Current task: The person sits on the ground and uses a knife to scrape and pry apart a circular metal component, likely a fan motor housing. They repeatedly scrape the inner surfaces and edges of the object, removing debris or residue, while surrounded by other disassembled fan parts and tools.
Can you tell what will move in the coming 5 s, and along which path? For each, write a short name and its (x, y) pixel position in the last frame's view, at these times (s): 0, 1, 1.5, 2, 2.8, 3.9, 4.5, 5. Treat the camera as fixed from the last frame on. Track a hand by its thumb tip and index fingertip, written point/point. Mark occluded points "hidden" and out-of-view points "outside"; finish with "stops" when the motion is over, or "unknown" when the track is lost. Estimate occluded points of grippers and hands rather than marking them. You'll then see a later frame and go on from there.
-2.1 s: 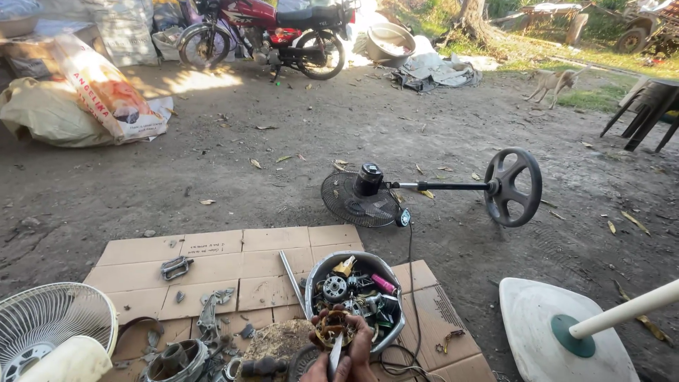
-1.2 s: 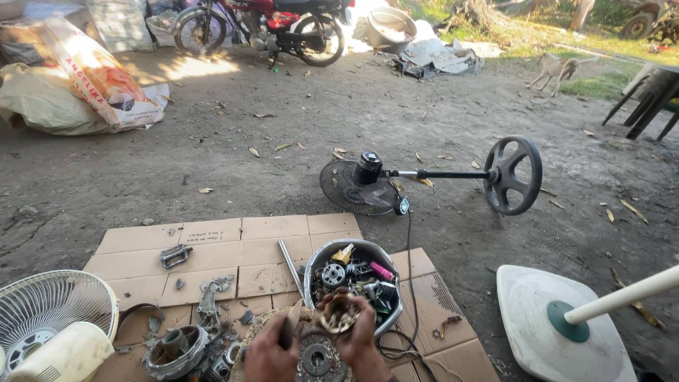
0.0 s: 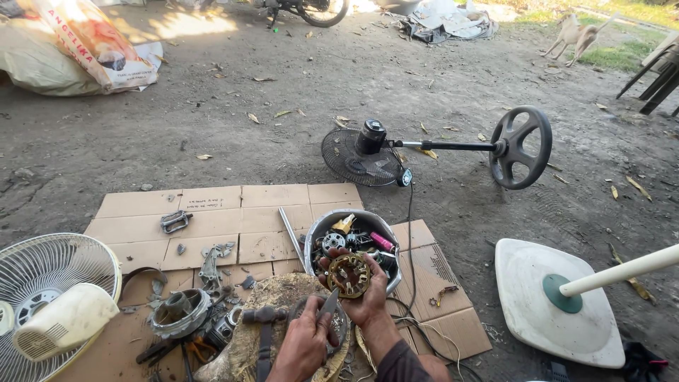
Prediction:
steel knife: (325, 313) (323, 324) (329, 317) (327, 320) (332, 321) (318, 307) (296, 300) (295, 304)
slotted motor stator with cut windings: (348, 275) (341, 279) (343, 278) (346, 277) (340, 280) (330, 289) (320, 295) (330, 284)
left hand: (328, 315)/(334, 310) (329, 315)/(339, 312) (333, 316)/(338, 314) (332, 319)/(337, 313) (334, 315)/(338, 308) (322, 309)/(321, 290) (306, 294)/(299, 281) (310, 298)/(310, 286)
right hand: (365, 255)/(341, 247) (354, 259)/(337, 253) (359, 261)/(342, 253) (361, 262)/(348, 253) (355, 266)/(341, 258) (340, 269)/(322, 264) (327, 272)/(309, 265) (343, 263)/(330, 260)

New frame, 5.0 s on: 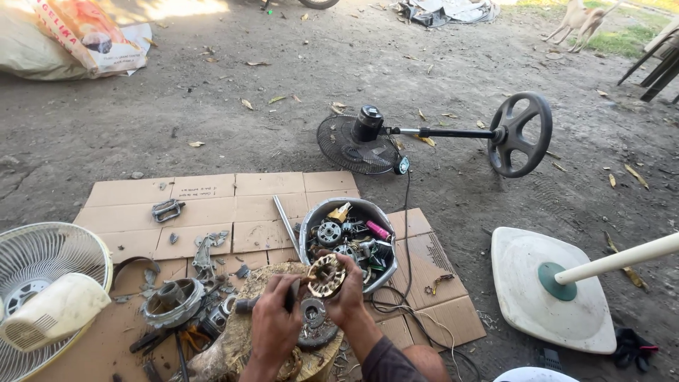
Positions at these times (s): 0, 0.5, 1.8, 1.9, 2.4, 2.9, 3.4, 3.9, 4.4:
steel knife: (291, 296) (293, 342) (316, 308) (319, 310) (322, 314) (330, 316) (321, 310) stops
slotted motor stator with cut windings: (326, 276) (367, 257) (340, 266) (340, 266) (336, 272) (340, 270) (333, 271) stops
left hand: (306, 290)/(306, 278) (295, 355)/(292, 356) (320, 305)/(326, 288) (323, 307)/(333, 298) (328, 312)/(323, 300) (334, 311)/(342, 312) (326, 308)/(327, 296) (325, 309)/(320, 300) (323, 308)/(330, 308)
right hand: (339, 255)/(326, 252) (384, 248)/(376, 237) (358, 249)/(339, 239) (356, 248)/(339, 239) (352, 256)/(339, 249) (354, 254)/(341, 245) (350, 254)/(337, 244) stops

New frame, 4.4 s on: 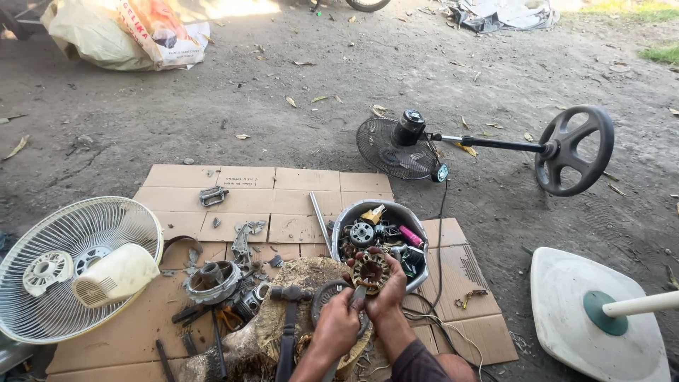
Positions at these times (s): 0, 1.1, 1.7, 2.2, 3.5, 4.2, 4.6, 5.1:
left hand: (357, 305)/(364, 305) (368, 312)/(363, 301) (364, 309)/(354, 292) (362, 301)/(371, 315) (370, 310)/(373, 308) (365, 297)/(375, 299) (367, 309)/(370, 304) (352, 304)/(359, 300)

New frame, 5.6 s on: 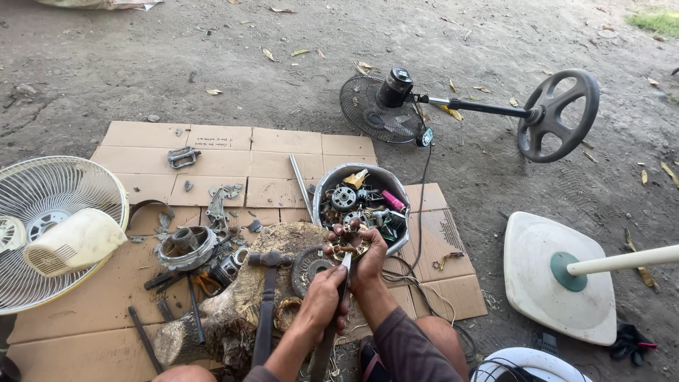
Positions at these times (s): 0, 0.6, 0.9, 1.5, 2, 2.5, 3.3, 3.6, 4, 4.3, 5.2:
steel knife: (339, 284) (321, 264) (320, 263) (257, 240) (264, 246) (267, 246) (274, 247) (294, 262) (284, 268) (277, 257) (271, 256)
slotted motor stator with cut windings: (349, 243) (345, 249) (338, 253) (341, 245) (314, 281) (337, 269) (324, 249) (318, 266) (351, 226) hidden hidden
left hand: (339, 266)/(347, 285) (336, 267)/(332, 247) (327, 265)/(327, 252) (282, 233)/(280, 238) (278, 243)/(269, 253) (280, 246)/(273, 248) (284, 250)/(277, 237) (302, 272)/(299, 265) (299, 277)/(294, 269) (292, 264)/(285, 263) (284, 261)/(280, 259)
right hand: (361, 234)/(356, 224) (354, 230)/(347, 224) (337, 240)/(330, 229) (348, 223)/(340, 220) (312, 257)/(306, 259) (353, 245)/(340, 254) (323, 238)/(314, 240) (311, 267)/(307, 257) (342, 236)/(353, 226) (300, 308)/(312, 306) (295, 327)/(298, 299)

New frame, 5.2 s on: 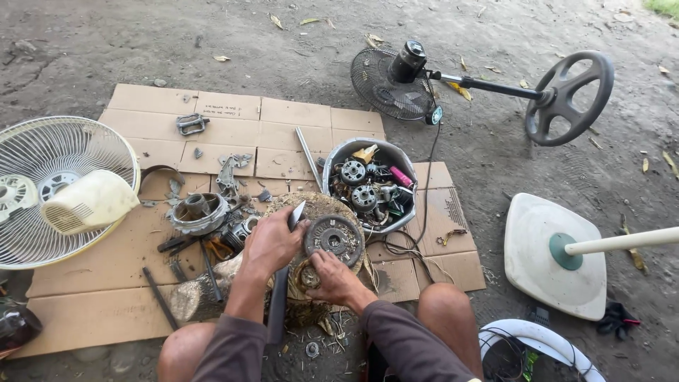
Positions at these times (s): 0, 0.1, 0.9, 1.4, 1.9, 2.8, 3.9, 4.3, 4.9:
steel knife: (293, 221) (292, 220) (321, 215) (323, 264) (355, 239) (355, 240) (351, 230) (351, 228) (362, 238)
motor stator with copper coils: (310, 276) (311, 264) (352, 212) (392, 194) (395, 200) (383, 205) (392, 201) stops
left hand: (307, 227)/(300, 225) (304, 226)/(299, 225) (344, 204)/(325, 217) (335, 256)/(337, 259) (368, 239)/(367, 206) (350, 247)/(352, 242) (362, 242)/(351, 212) (363, 240)/(351, 210) (370, 246)/(358, 223)
right hand: (309, 291)/(312, 265) (311, 280)/(315, 254) (375, 197)/(352, 196) (416, 186)/(388, 173) (414, 185)/(403, 183) (392, 199)/(391, 191) (414, 188)/(399, 182) (412, 185)/(393, 170) (400, 191)/(394, 184)

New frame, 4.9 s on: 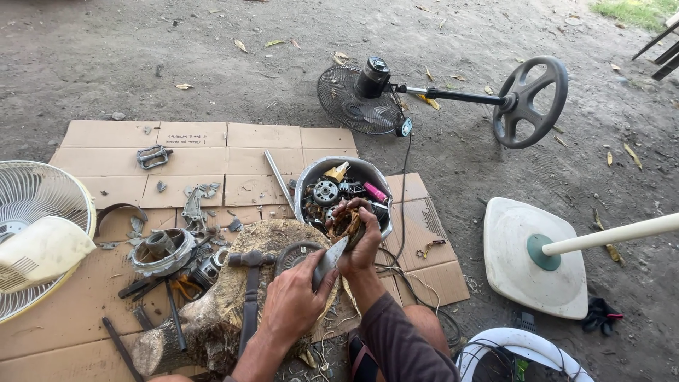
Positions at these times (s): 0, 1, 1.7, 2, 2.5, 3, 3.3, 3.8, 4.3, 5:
steel knife: (326, 265) (324, 261) (324, 260) (302, 242) (305, 256) (318, 252) (317, 251) (312, 252) (300, 240) (303, 247)
motor stator with copper coils: (348, 227) (339, 231) (328, 231) (327, 239) (344, 224) (343, 224) (343, 225) (341, 230) stops
left hand: (334, 273)/(321, 250) (333, 271)/(327, 269) (332, 266)/(320, 270) (311, 248)/(298, 242) (307, 266)/(307, 235) (322, 267)/(319, 239) (322, 266)/(317, 238) (316, 264)/(318, 240) (308, 252)/(295, 235) (317, 255)/(298, 242)
right hand: (359, 212)/(352, 206) (350, 216)/(334, 210) (340, 216)/(325, 214) (332, 221)/(321, 212) (375, 208)/(347, 191) (360, 212)/(351, 189) (359, 212)/(348, 189) (354, 212)/(339, 190) stops

